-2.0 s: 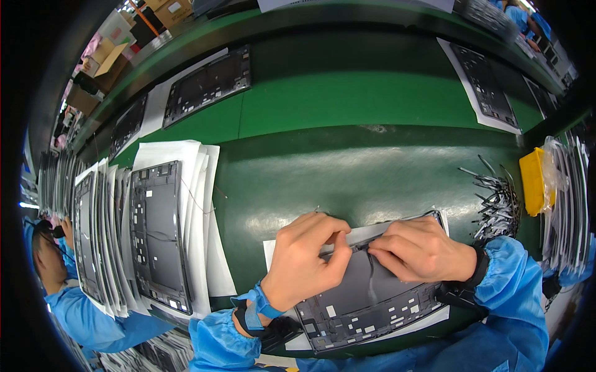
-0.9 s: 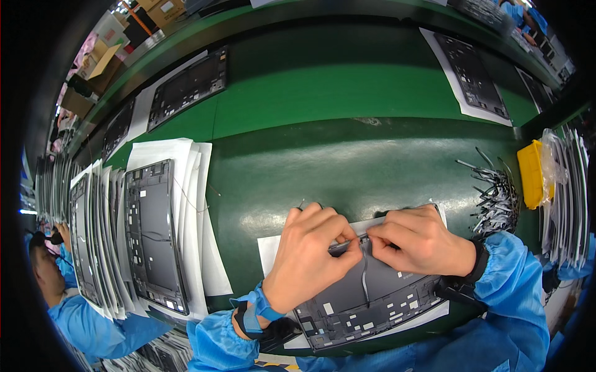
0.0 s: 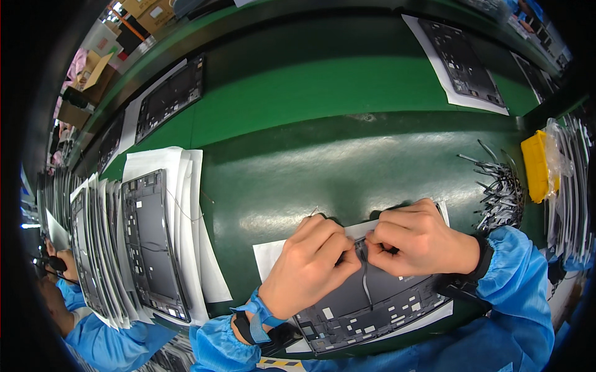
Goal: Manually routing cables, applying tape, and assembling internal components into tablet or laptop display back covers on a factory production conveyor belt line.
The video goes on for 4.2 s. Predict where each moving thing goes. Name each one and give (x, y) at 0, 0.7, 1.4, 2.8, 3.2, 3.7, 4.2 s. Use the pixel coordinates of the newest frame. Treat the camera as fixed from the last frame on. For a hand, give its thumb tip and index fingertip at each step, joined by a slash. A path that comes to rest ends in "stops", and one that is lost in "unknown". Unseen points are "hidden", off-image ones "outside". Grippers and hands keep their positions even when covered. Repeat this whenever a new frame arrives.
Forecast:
dark tablet back cover with white liner sheet: (371, 288) (369, 283) (378, 278) (357, 277) (282, 88) (273, 69) (240, 71)
dark tablet back cover with white liner sheet: (461, 61) (461, 61) (461, 61) (461, 61) (461, 61) (461, 61) (418, 49)
thin black flex cable: (364, 277) (370, 276) (370, 276) (350, 272) (266, 72) hidden hidden
left hand: (348, 251)/(345, 248) (272, 299)/(254, 305) (336, 270)/(336, 259) (289, 317)/(282, 313) (196, 101)/(183, 87) (208, 80)/(197, 75) (364, 72)/(339, 71)
right hand: (376, 242)/(388, 242) (424, 257)/(424, 257) (410, 279)/(408, 274) (423, 267)/(416, 256) (463, 261)/(473, 240) (468, 259)/(478, 245) (469, 277)/(481, 274)

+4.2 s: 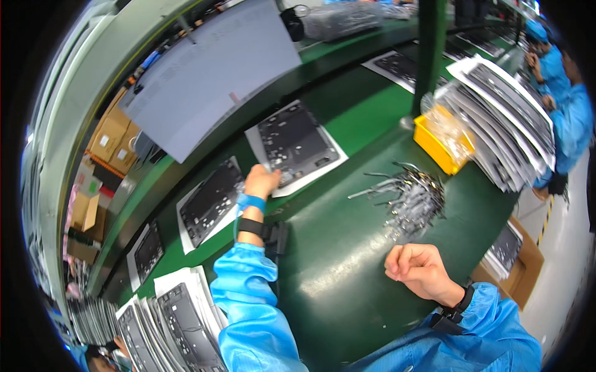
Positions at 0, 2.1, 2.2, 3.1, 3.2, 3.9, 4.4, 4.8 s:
dark tablet back cover with white liner sheet: (295, 141) (359, 318) stops
thin black flex cable: hidden (316, 310) (317, 308) (329, 310) (330, 310) (337, 304) (342, 313) (335, 293)
left hand: (279, 172)/(266, 178) (303, 311)/(297, 315) (296, 319)/(287, 326) (271, 303)/(272, 320) (271, 303)/(273, 320) (292, 333)/(283, 335) (320, 334)/(313, 337) (332, 293)/(326, 286)
right hand: (396, 279)/(402, 273) (313, 303)/(308, 301) (316, 300)/(311, 298) (331, 302)/(318, 301) (332, 302)/(318, 300) (333, 293)/(322, 293) (337, 298)/(327, 299) (343, 287)/(334, 283)

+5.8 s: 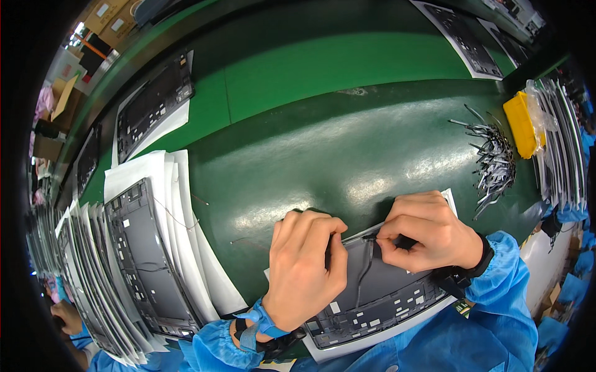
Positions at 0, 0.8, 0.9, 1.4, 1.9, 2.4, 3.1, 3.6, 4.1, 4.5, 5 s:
dark tablet back cover with white liner sheet: (371, 286) (370, 281) (371, 282) (375, 279) (376, 275) (377, 275) (381, 274) (379, 268) (336, 233) (249, 63) (229, 58)
thin black flex cable: (364, 272) (374, 262) (375, 264) (377, 260) (378, 261) (382, 263) (381, 262) (384, 258) (340, 226) hidden hidden
left hand: (330, 237)/(337, 230) (348, 251)/(362, 240) (349, 251)/(366, 240) (352, 249)/(369, 234) (354, 253)/(367, 233) (358, 236)/(365, 225) (361, 233)/(363, 232) (305, 332)/(281, 297) (237, 190)/(242, 190) (197, 44)/(197, 49) (375, 32)/(345, 49)
right hand: (388, 240)/(393, 237) (386, 236)/(393, 229) (387, 234)/(391, 228) (387, 232)/(391, 223) (386, 233)/(393, 222) (384, 231)/(395, 222) (388, 225)/(393, 219) (427, 214)/(434, 213) (440, 186)/(446, 186) (421, 183)/(422, 182) (515, 203)/(505, 203)

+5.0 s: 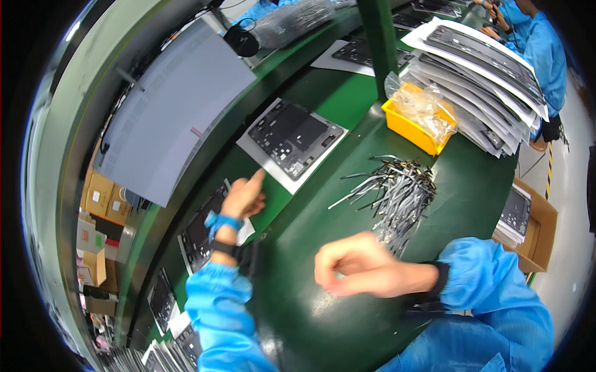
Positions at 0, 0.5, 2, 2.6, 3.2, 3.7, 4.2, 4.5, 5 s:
dark tablet back cover with white liner sheet: (293, 138) (287, 142) (334, 338) (326, 323) (323, 336) stops
thin black flex cable: hidden hidden hidden hidden hidden (418, 123) (350, 265) (308, 325) (323, 323)
left hand: (254, 172)/(249, 199) (274, 166)/(270, 177) (328, 361)/(317, 343) (343, 367)/(320, 350) (321, 352)/(315, 349) (329, 339)/(325, 341) (326, 338)/(325, 341) (304, 331)/(319, 319) (326, 336)/(318, 322)
right hand: (336, 293)/(339, 291) (579, 238)/(573, 250) unknown

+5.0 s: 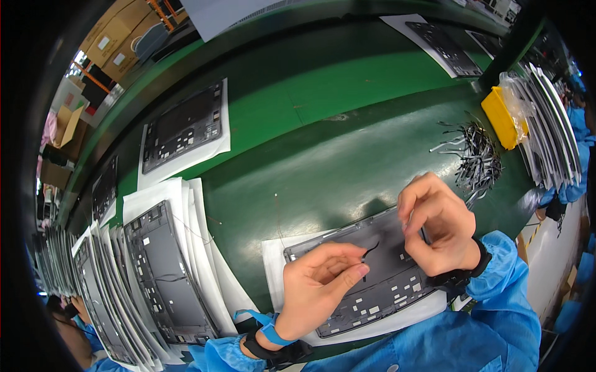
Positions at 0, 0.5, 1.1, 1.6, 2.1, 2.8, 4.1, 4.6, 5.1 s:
dark tablet back cover with white liner sheet: (363, 274) (363, 274) (363, 274) (363, 274) (363, 274) (378, 265) (387, 259) stops
thin black flex cable: (368, 253) (379, 262) (389, 259) (386, 265) (370, 255) (372, 240) (374, 241) (376, 244) (377, 247)
left hand: (363, 271)/(361, 250) (369, 272)/(364, 255) (376, 280)/(380, 273) (375, 287)/(380, 280) (369, 260)/(365, 250) (344, 247)/(349, 230) (344, 242)/(362, 223) (348, 238)/(363, 220) (358, 226)/(360, 214)
right hand: (408, 234)/(407, 231) (406, 230)/(403, 226) (395, 227)/(378, 238) (390, 238)/(380, 233) (384, 255)/(379, 248) (388, 220)/(391, 216) (382, 219)/(386, 212) (379, 217)/(385, 211) (377, 213)/(382, 209)

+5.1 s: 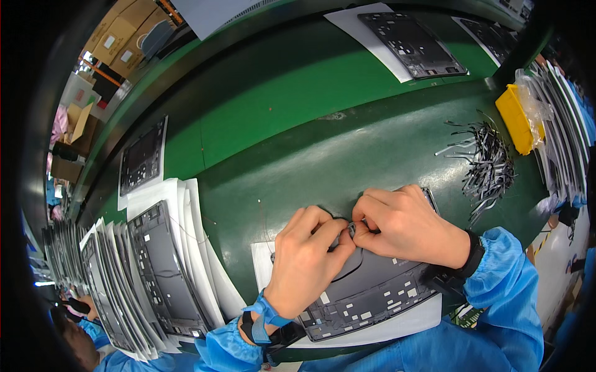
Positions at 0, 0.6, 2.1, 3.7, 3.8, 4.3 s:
dark tablet back cover with white liner sheet: (363, 279) (363, 281) (239, 83) (212, 92) stops
dark tablet back cover with white liner sheet: (412, 44) (412, 44) (412, 44) (340, 200) (357, 221) (377, 246)
left hand: (342, 235)/(344, 224) (343, 240)/(342, 233) (231, 75)/(209, 67) (344, 307)/(340, 274) (328, 333)/(334, 311) (296, 237)/(311, 209)
right hand: (364, 223)/(368, 220) (365, 229)/(371, 224) (393, 219)/(411, 224) (391, 159)/(378, 157) (397, 171)/(384, 168) (478, 131)/(484, 131)

